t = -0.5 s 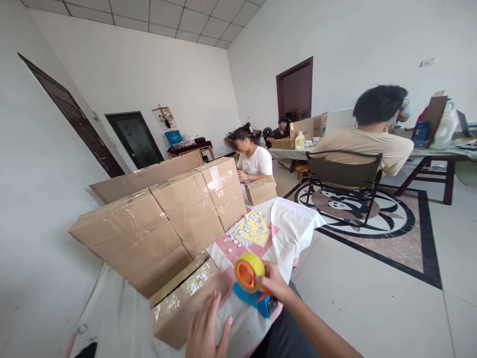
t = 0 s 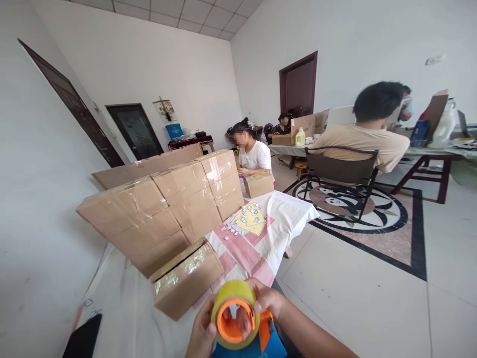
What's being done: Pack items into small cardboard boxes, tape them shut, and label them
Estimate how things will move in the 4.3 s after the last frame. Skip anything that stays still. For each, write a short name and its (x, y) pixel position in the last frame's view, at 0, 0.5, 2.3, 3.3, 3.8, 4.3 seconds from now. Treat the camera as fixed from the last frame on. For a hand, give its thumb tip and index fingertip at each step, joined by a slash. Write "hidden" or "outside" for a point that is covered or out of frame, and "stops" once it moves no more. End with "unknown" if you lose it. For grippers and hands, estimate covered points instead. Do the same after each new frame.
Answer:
orange and blue tape dispenser with yellow tape: (240, 318) (250, 305) (256, 221) stops
strip of clear tape: hidden hidden (186, 288) (189, 289) (183, 297) (177, 266)
left hand: (212, 326)/(227, 306) (225, 294)/(230, 302) (200, 286)/(190, 282) (191, 296)/(193, 285) (183, 303)/(187, 294) (170, 293)/(158, 287)
right hand: (255, 309)/(230, 303) (258, 275)/(242, 286) (257, 206)/(259, 212) (191, 284)/(187, 276) (181, 291)/(179, 292) (186, 245)/(189, 249)

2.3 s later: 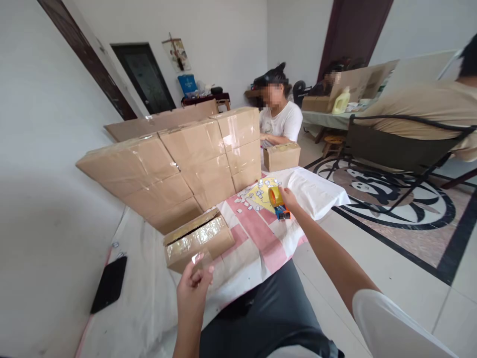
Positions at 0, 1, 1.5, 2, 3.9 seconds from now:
strip of clear tape: (198, 262) (201, 265) (195, 271) (189, 240) hidden
left hand: (213, 265)/(202, 254) (203, 271)/(206, 259) (195, 277)/(199, 265) (182, 263)/(171, 254) unknown
right hand: (282, 185)/(282, 191) (203, 262)/(199, 253) (193, 267)/(191, 268) (199, 223)/(202, 228) (239, 202)/(235, 204)

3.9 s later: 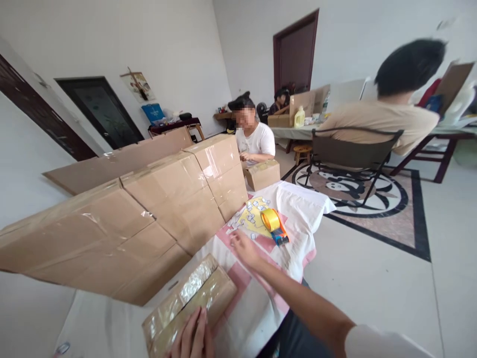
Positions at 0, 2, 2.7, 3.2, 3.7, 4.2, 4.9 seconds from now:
right hand: (231, 239)/(226, 242) (242, 208)/(244, 205) (253, 206)/(254, 206) (260, 221)/(259, 216) (255, 216)/(256, 214) (258, 210)/(258, 209) (256, 207)/(257, 205)

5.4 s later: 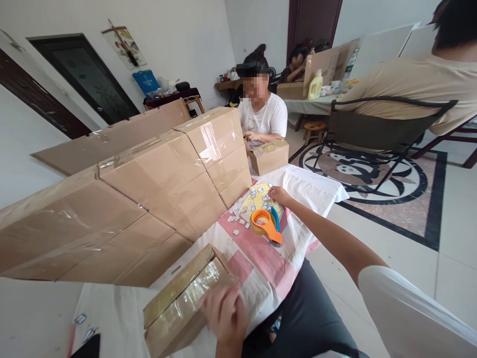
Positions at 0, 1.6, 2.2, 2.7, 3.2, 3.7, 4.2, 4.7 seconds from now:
small cardboard box: (188, 300) (188, 300) (188, 300) (188, 300) (188, 300) (188, 300) (188, 300) (207, 307)
orange and blue tape dispenser with yellow tape: (266, 224) (266, 224) (267, 233) (278, 215) (297, 214) (293, 210) stops
small white label sticker: (269, 193) (374, 300) (322, 286) (317, 317) (319, 319) (310, 311) (313, 320) (303, 305)
right hand: (265, 194)/(268, 195) (377, 296)/(372, 291) (325, 282)/(321, 277) (317, 314)/(316, 312) (318, 312)/(317, 311) (311, 308)/(311, 305) (315, 317)/(312, 311) (305, 303)/(298, 282)

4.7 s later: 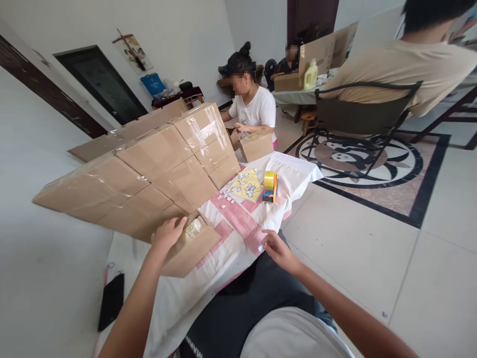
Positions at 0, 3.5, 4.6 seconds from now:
small cardboard box: (190, 244) (243, 157) (243, 157)
left hand: (186, 217)/(183, 223) (200, 270)/(203, 273) (152, 256)/(158, 260)
right hand: (263, 246)/(260, 234) (230, 177)/(237, 168) (107, 215)/(111, 208)

